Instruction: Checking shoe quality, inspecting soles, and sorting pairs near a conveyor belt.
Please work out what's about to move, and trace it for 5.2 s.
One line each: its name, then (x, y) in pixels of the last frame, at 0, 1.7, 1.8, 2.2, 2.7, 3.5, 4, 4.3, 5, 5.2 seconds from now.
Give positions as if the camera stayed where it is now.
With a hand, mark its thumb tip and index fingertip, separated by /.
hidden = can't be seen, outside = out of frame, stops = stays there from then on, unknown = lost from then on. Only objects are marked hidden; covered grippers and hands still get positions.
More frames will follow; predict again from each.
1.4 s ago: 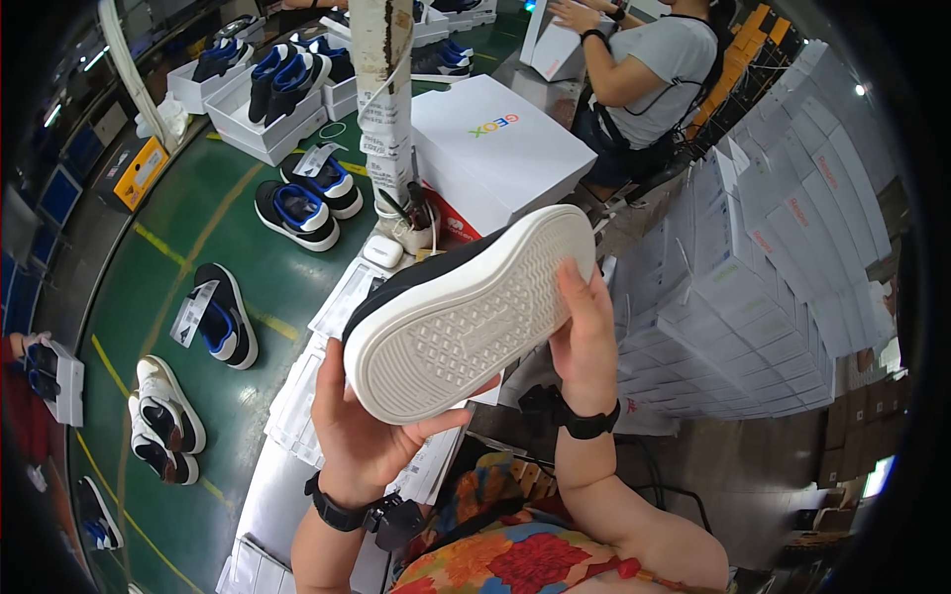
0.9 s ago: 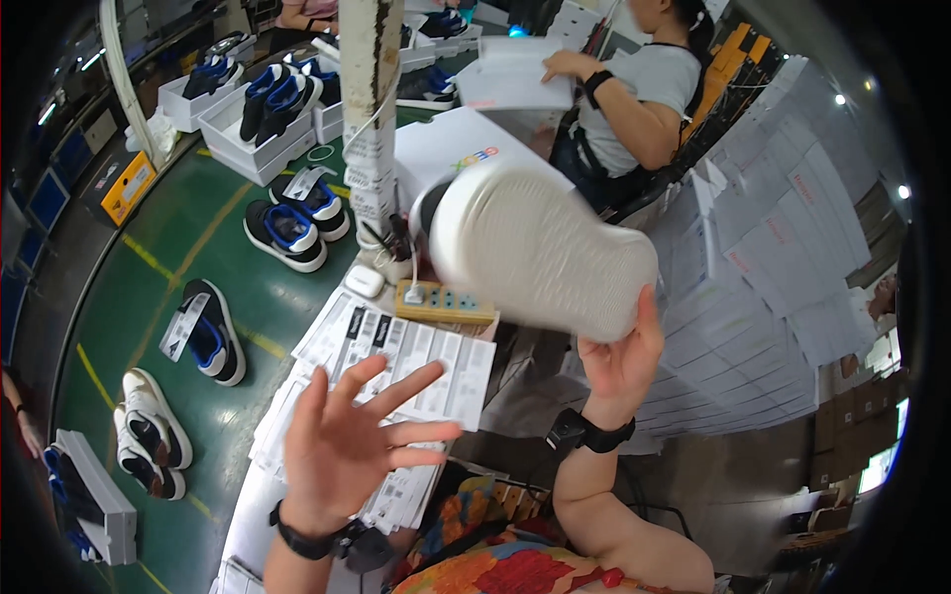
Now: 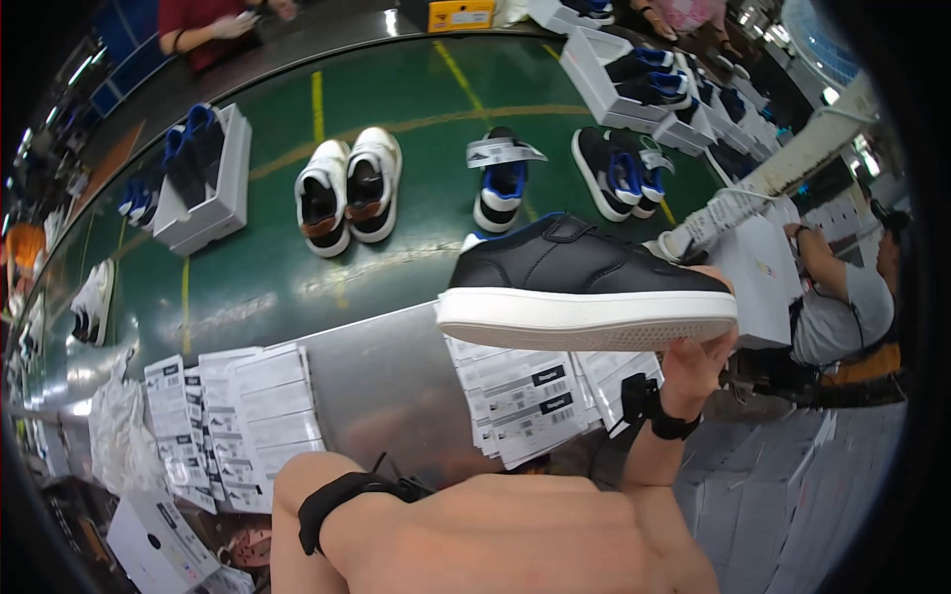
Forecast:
black sneaker with blue lining: (587, 290) (451, 179) stops
white sneaker with leopard heel: (322, 198) (339, 182) (312, 186) (324, 379) (329, 375) (311, 431) (314, 436) (301, 412) (260, 339) (299, 366)
white sneaker with leopard heel: (373, 184) (391, 169) (379, 183) (390, 365) (395, 356) (400, 411) (392, 418) (370, 396) (402, 293) (415, 334)
left hand: outside (415, 220)/(383, 212) (387, 221)/(361, 214) (419, 453)/(387, 435) (358, 422)/(348, 395) (295, 354)/(292, 347) (307, 375)/(303, 371) (311, 410)/(294, 387) (213, 397)/(265, 336) (257, 405)/(291, 367)
right hand: (673, 348)/(691, 278) (511, 319)/(509, 271) (495, 412)/(483, 357) (404, 452)/(430, 371) (412, 416)/(404, 381) (362, 321)/(365, 322) (359, 345)/(363, 345) (361, 375)/(365, 358) (451, 296)/(380, 302) (453, 326)/(378, 331)

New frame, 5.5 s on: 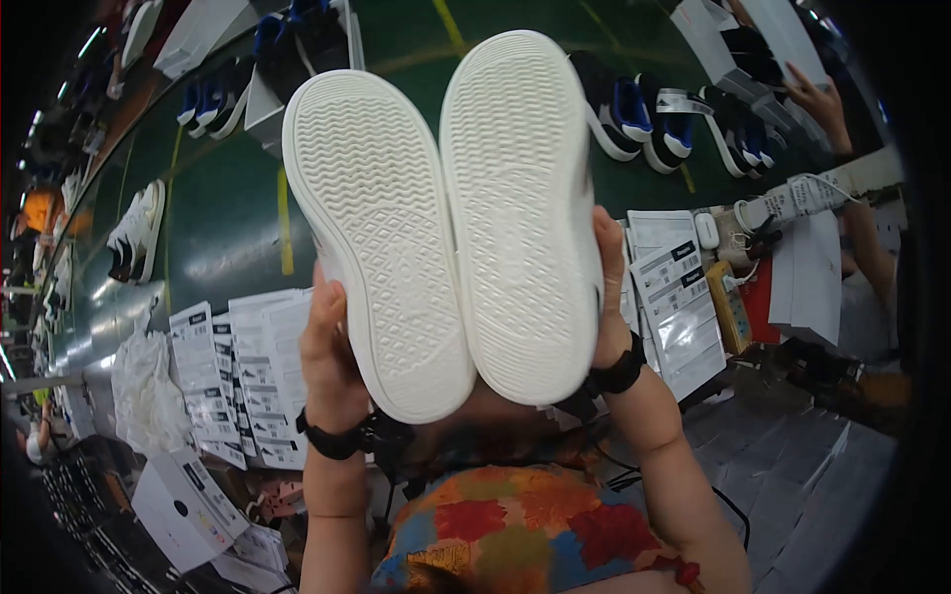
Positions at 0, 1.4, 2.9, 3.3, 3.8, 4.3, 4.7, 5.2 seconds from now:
white sneaker with leopard heel: (379, 245) (464, 142) stops
white sneaker with leopard heel: (520, 218) (539, 151) stops
label backing sheet: hidden (648, 350) (417, 326) (232, 318) (330, 303) (338, 302) (354, 324) (398, 372)
barcode size sticker: hidden hidden (416, 393) (229, 303) (424, 316) (443, 318) (470, 328) (461, 400)
left hand: (313, 287)/(348, 250) (646, 336)/(654, 331) (392, 324)/(394, 300) (168, 323)/(175, 312) (315, 383)/(302, 357) (327, 396)/(323, 369) (336, 376)/(330, 341) (339, 348)/(358, 301)
right hand: (607, 210)/(521, 204) (676, 359)/(705, 346) (452, 395)/(450, 383) (445, 429)/(438, 418) (382, 446)/(382, 426) (406, 445)/(399, 425) (421, 440)/(441, 414) (468, 432)/(423, 387)

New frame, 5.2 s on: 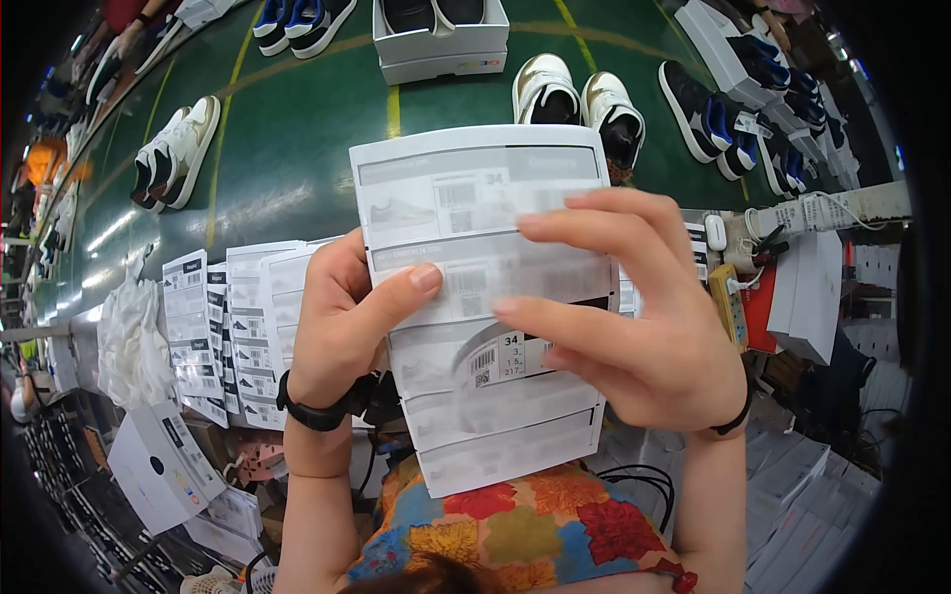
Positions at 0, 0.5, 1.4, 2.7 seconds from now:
label backing sheet: (483, 304) (414, 289) (306, 336) (306, 336)
barcode size sticker: (513, 353) (697, 152) hidden (632, 116)
stack of label sheets: (602, 282) (602, 282) (572, 249) (534, 292)
left hand: (426, 269)/(442, 227) (343, 253)/(351, 231) (517, 267)/(478, 198) (366, 124)/(345, 80)
right hand: (555, 371)/(527, 314) (701, 124)/(691, 118) (606, 331)/(603, 262) (683, 340)/(689, 336)

